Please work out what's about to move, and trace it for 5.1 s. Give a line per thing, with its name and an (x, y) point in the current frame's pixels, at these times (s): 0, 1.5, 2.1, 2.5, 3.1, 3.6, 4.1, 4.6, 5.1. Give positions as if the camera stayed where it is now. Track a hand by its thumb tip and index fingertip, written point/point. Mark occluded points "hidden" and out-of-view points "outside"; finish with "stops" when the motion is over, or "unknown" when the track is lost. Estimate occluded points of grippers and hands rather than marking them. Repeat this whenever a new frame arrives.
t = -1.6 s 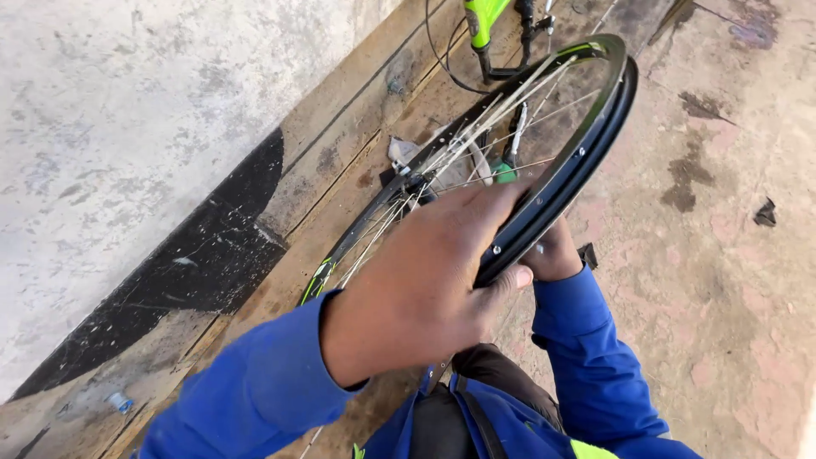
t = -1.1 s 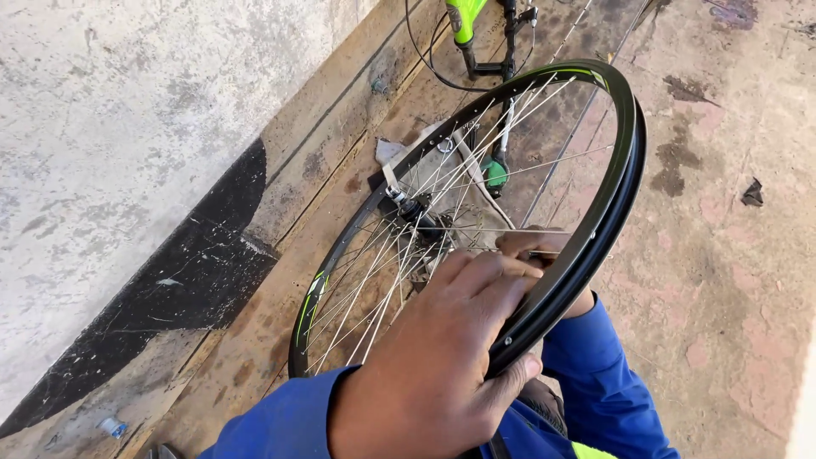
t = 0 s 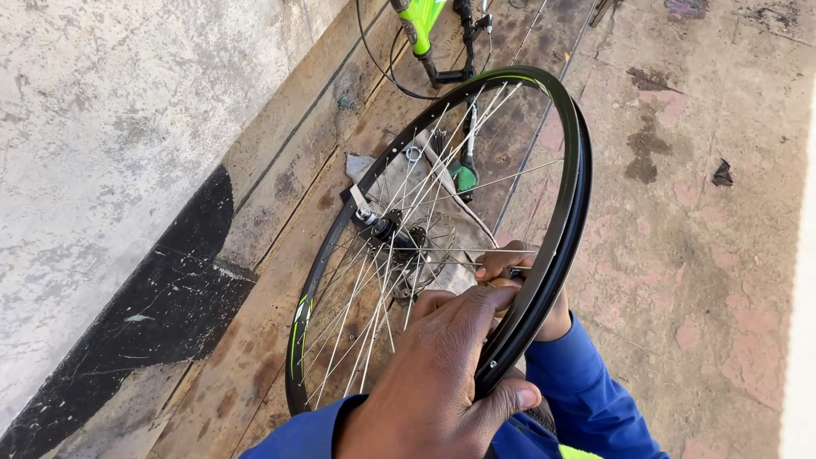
black spoked bicycle wheel: (408, 241) (395, 235) (389, 240) (380, 240) (390, 232) (391, 233) (384, 233) (383, 233) (378, 236)
small silver spoke nipple: hidden hidden hidden hidden hidden (566, 281) (511, 278) hidden hidden
left hand: (529, 393)/(534, 299) (515, 363)/(502, 276) (509, 369)/(497, 278) (500, 362)/(489, 273) (517, 357)/(503, 270) (519, 359)/(507, 275) (522, 358)/(501, 273) (521, 358)/(500, 269) (454, 300)/(488, 300)
right hand: (486, 290)/(483, 275) (501, 269)/(490, 264) (508, 291)/(495, 295) (512, 296)/(501, 289) (557, 284)/(551, 277) (579, 290)/(563, 280) (512, 291)/(523, 285) (515, 281)/(519, 289) (506, 283)/(513, 293)

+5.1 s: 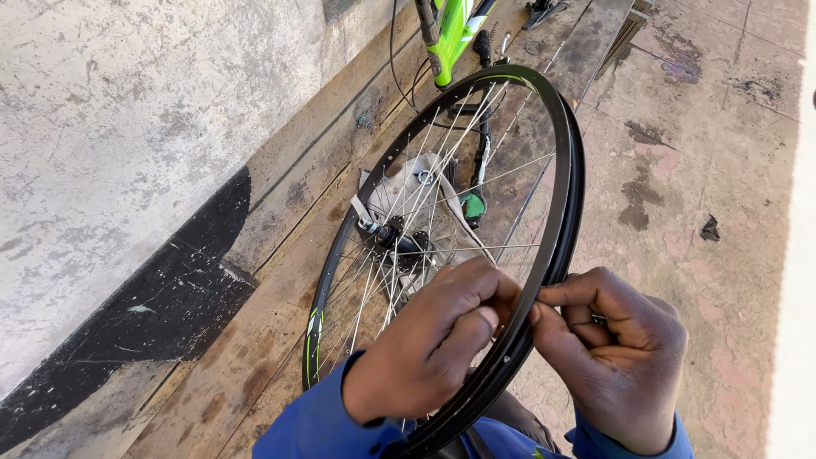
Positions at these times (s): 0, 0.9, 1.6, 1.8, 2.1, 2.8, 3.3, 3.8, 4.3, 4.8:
left hand: (487, 313)/(517, 317) (503, 283)/(529, 303) (531, 300)/(549, 296) (532, 296)/(547, 301) (533, 295)/(546, 299) (534, 297)/(544, 296) (537, 296)/(547, 296) (532, 295)/(544, 294) (528, 293)/(541, 292) (536, 309)/(540, 299)
right hand: (531, 304)/(537, 313) (530, 299)/(537, 306) (549, 313)/(557, 314) (547, 309)/(554, 310) (550, 309)/(558, 309) (557, 322)/(561, 310) (560, 316)/(564, 314) (553, 313)/(556, 311) (551, 313)/(557, 312) (554, 313)/(555, 276)

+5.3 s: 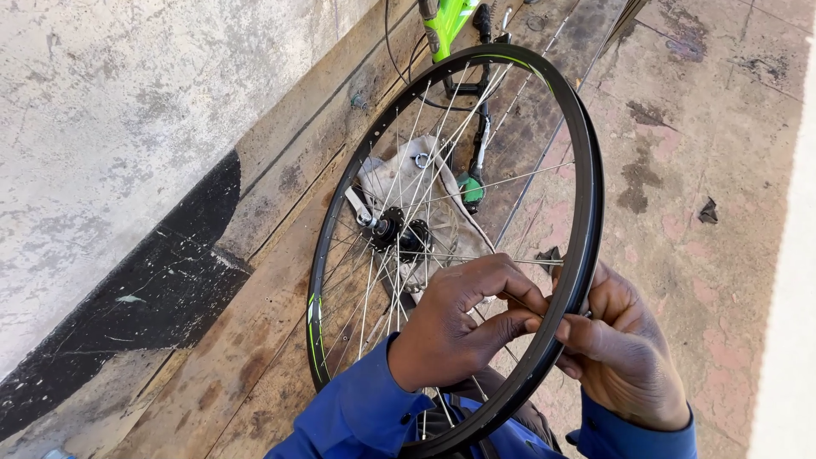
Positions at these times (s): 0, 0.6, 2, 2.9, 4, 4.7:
black spoked bicycle wheel: (413, 238) (407, 242) (384, 257) (362, 283) (350, 294) (352, 293)
left hand: (542, 317)/(542, 309) (524, 317)/(539, 318) (492, 341)/(507, 340) (445, 376)/(462, 368) (419, 373)/(440, 359) (423, 378)/(448, 350)
right hand: (553, 323)/(555, 293) (556, 324)/(540, 292) (549, 275)/(515, 303) (512, 291)/(505, 336) (488, 281)/(499, 330) (491, 281)/(493, 328)

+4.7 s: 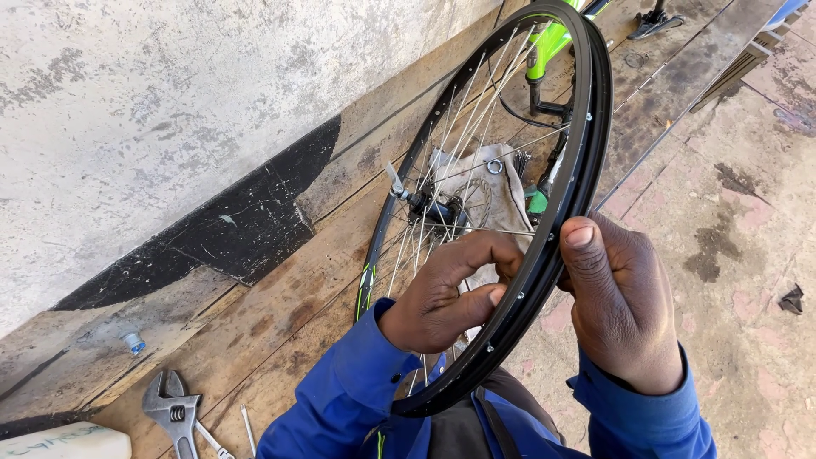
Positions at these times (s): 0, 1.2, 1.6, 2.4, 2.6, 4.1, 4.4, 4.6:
black spoked bicycle wheel: (447, 214) (447, 214) (452, 216) (461, 221) (459, 222) (419, 251) (411, 255) (402, 250)
left hand: (502, 286)/(518, 284) (506, 282)/(520, 291) (518, 287)/(530, 292) (532, 284)/(543, 295) (528, 288)/(539, 289) (420, 184)/(452, 197) (357, 201)/(418, 174) (333, 208)/(348, 183)
right hand: (577, 222)/(562, 280) (529, 268)/(532, 264) (565, 244)/(548, 263) (592, 233)/(568, 270) (590, 235)/(568, 272) (461, 197)/(436, 198) (440, 169)/(433, 198) (447, 151)/(455, 182)

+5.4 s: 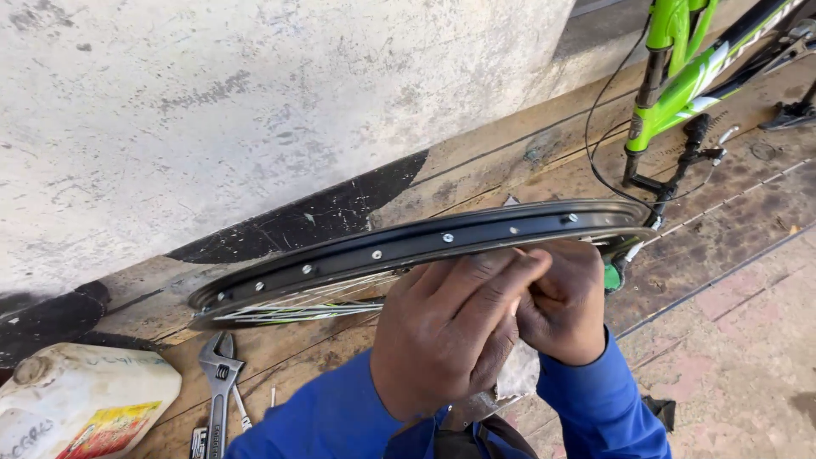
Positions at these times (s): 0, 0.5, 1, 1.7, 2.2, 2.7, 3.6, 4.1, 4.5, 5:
black spoked bicycle wheel: (427, 265) (429, 355) (448, 372) (491, 430) (427, 434) (421, 448) outside outside outside (398, 457)
left hand: (514, 305)/(541, 264) (555, 388)/(564, 348) (559, 430)/(584, 401) outside outside outside outside outside outside outside
right hand: (513, 279)/(547, 305) (532, 369)/(508, 349) (643, 437)/(623, 427) outside outside outside outside outside outside outside

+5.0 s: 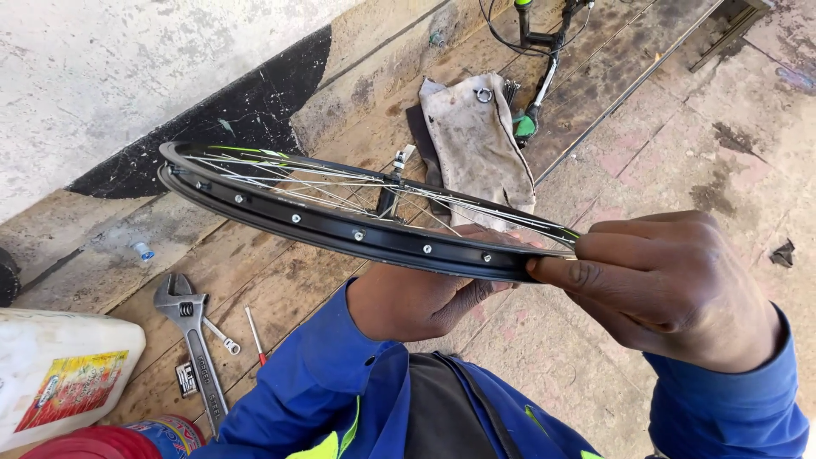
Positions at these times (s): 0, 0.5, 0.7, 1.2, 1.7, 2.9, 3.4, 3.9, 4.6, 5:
black spoked bicycle wheel: (384, 213) (371, 158) (382, 138) (382, 128) (398, 112) (394, 112) (390, 117) stops
left hand: (503, 283)/(528, 258) (495, 206)/(520, 194) (493, 177)/(524, 164) (496, 126)/(514, 105) (509, 95)/(536, 87) (506, 91)/(527, 85) (506, 93)/(529, 88) (504, 92)/(528, 88) (507, 104)/(528, 104) (508, 144)/(522, 133)
right hand: (560, 275)/(535, 259) (545, 213)/(534, 185) (516, 199)/(533, 169) (510, 133)/(537, 112) (542, 98)/(570, 75) (536, 104)/(565, 83) (531, 107)/(558, 82) (533, 106)/(561, 87) (529, 118)/(556, 101) (516, 156)/(541, 139)

